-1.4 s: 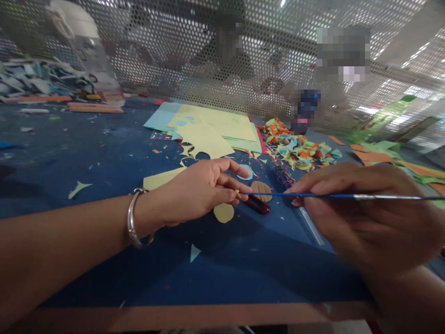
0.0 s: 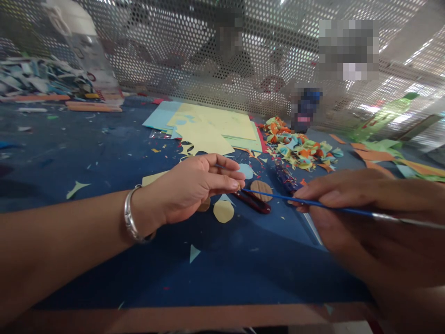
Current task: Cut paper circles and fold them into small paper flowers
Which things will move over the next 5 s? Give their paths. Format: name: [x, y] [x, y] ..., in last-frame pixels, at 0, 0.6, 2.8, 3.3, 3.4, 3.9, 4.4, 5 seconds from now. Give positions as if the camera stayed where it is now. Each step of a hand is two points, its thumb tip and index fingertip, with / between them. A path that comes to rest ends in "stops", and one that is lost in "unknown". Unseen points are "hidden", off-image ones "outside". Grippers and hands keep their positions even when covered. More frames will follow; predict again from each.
thin blue paintbrush: [337, 209] [334, 212] hidden [301, 183] [294, 182] hidden hidden hidden
light blue paper circle: [245, 172] [245, 172] [245, 172] [245, 172] [245, 172] [245, 172] [247, 169] [252, 182]
tiny folded paper flower: [238, 190] [239, 189] [226, 182] hidden hidden hidden hidden hidden
left hand: [244, 184]/[237, 171] [247, 185]/[239, 173] [231, 184]/[233, 163] [218, 170]/[226, 162] [222, 172]/[225, 170] [240, 183]/[237, 175] [247, 171]/[249, 163] [256, 190]/[255, 188]
right hand: [314, 205]/[320, 210] [303, 207]/[310, 213] unknown

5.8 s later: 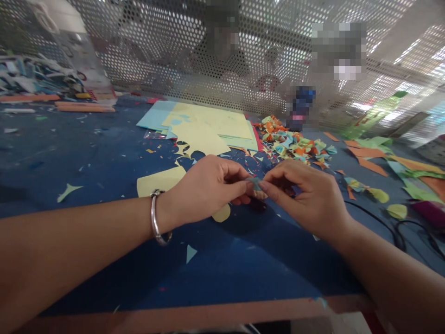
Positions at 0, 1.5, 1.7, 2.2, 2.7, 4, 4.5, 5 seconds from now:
light blue paper circle: [254, 185] [258, 191] [257, 190] [259, 184] [259, 190] [248, 178] [257, 191] [253, 189]
left hand: [260, 188]/[257, 194] [249, 203]/[241, 203] [246, 202]/[239, 203] [250, 198]/[244, 200] [252, 203]/[244, 206] [250, 179]/[246, 182] [260, 192]/[261, 201] [266, 199]/[256, 206]
right hand: [263, 184]/[266, 190] [262, 198]/[263, 203] [265, 198]/[266, 204] [263, 194]/[265, 197] [267, 195]/[268, 203] [265, 196]/[254, 193] [265, 190]/[264, 193] [264, 191]/[264, 195]

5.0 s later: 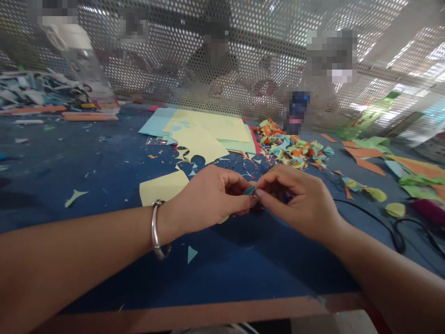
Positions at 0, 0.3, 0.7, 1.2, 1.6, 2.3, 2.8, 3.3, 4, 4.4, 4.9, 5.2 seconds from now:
light blue paper circle: [250, 191] [251, 190] [248, 189] [246, 186] [247, 185] [248, 186] [252, 183] [251, 189] [249, 208] stops
yellow paper circle: [222, 220] [222, 220] [222, 220] [222, 220] [222, 220] [222, 220] [222, 220] [222, 220] [236, 200] [242, 184] [248, 188] [250, 190]
left hand: [262, 200]/[253, 207] [261, 199]/[253, 207] [255, 198]/[251, 198] [264, 202]/[253, 201] [261, 199]/[251, 202] [264, 202]/[253, 202] [259, 189]/[253, 199] [239, 198]/[229, 209] [241, 199]/[241, 193] [248, 181]/[240, 183] [255, 189]/[251, 189] [264, 201]/[253, 192]
right hand: [260, 193]/[260, 196] [258, 192]/[258, 191] [255, 193]/[256, 192] [254, 188]/[257, 190] [252, 189]/[258, 190] [253, 189]/[259, 188] [255, 185]/[259, 187] [256, 192]/[260, 196] [256, 212]/[256, 216] [255, 200]/[256, 191] [259, 195]/[258, 199] [257, 192]/[261, 198]

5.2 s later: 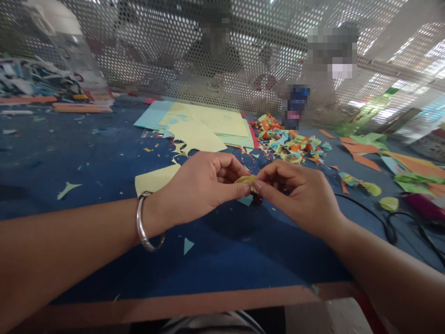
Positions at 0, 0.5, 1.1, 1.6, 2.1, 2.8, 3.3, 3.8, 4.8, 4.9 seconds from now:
yellow paper circle: [247, 182] [249, 182] [247, 180] [245, 181] [247, 183] [249, 193] [243, 189] [244, 186] [242, 177] [244, 179]
left hand: [261, 193]/[250, 184] [256, 181]/[249, 183] [253, 169]/[246, 183] [253, 188]/[251, 186] [259, 189]/[249, 188] [243, 203]/[245, 202] [236, 198]/[235, 198] [238, 197]/[239, 196] [247, 171]/[245, 176] [249, 172]/[246, 176]
right hand: [254, 185]/[258, 190] [252, 183]/[256, 186] [253, 180]/[258, 189] [251, 181]/[257, 191] [249, 188]/[254, 195] [257, 198]/[260, 205] [260, 194]/[260, 201] [255, 191]/[256, 198] [257, 189]/[251, 185] [256, 191]/[249, 190]

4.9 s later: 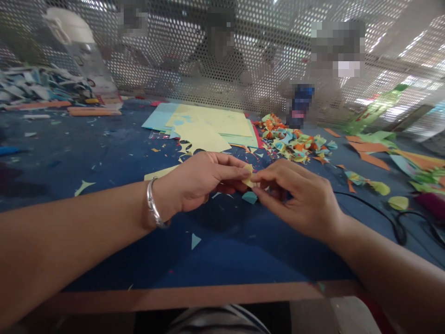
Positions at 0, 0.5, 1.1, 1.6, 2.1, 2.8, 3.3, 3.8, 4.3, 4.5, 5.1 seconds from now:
light blue paper circle: [250, 198] [250, 198] [250, 198] [250, 198] [250, 198] [250, 198] [252, 187] [255, 177] [256, 175] [255, 177] [250, 180]
yellow paper circle: [249, 176] [255, 178] [254, 178] [256, 179] [253, 181] [253, 184] [259, 177] [259, 172] [258, 178] [257, 179] [254, 181]
left hand: [254, 171]/[251, 174] [265, 188]/[263, 186] [264, 184]/[261, 188] [261, 180]/[261, 188] [265, 191]/[256, 194] [259, 189]/[253, 198] [242, 198]/[248, 201] [251, 182]/[247, 181] [258, 176]/[250, 165] [254, 179]/[248, 162] [253, 180]/[245, 166]
right hand: [261, 188]/[254, 187] [260, 181]/[261, 185] [256, 180]/[262, 185] [256, 180]/[261, 181] [257, 179]/[259, 182] [253, 181]/[258, 187] [263, 177]/[269, 181] [264, 175]/[269, 180] [264, 180]/[268, 185] [263, 181]/[266, 185] [258, 184]/[257, 185]

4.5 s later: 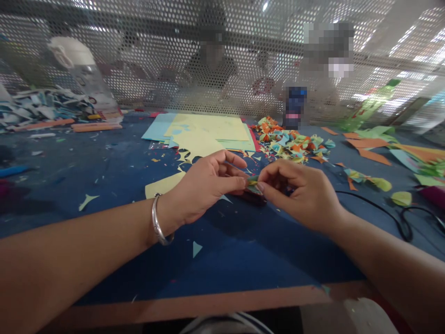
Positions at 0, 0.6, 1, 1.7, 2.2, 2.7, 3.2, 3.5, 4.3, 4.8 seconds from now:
right hand: [260, 185]/[262, 189] [255, 189]/[254, 190] [252, 185]/[251, 187] [251, 189]/[253, 187] [253, 187]/[254, 187] [252, 186]/[255, 187] [253, 188]/[258, 191] [251, 188]/[258, 191] [255, 187]/[258, 189] [256, 185]/[256, 189]

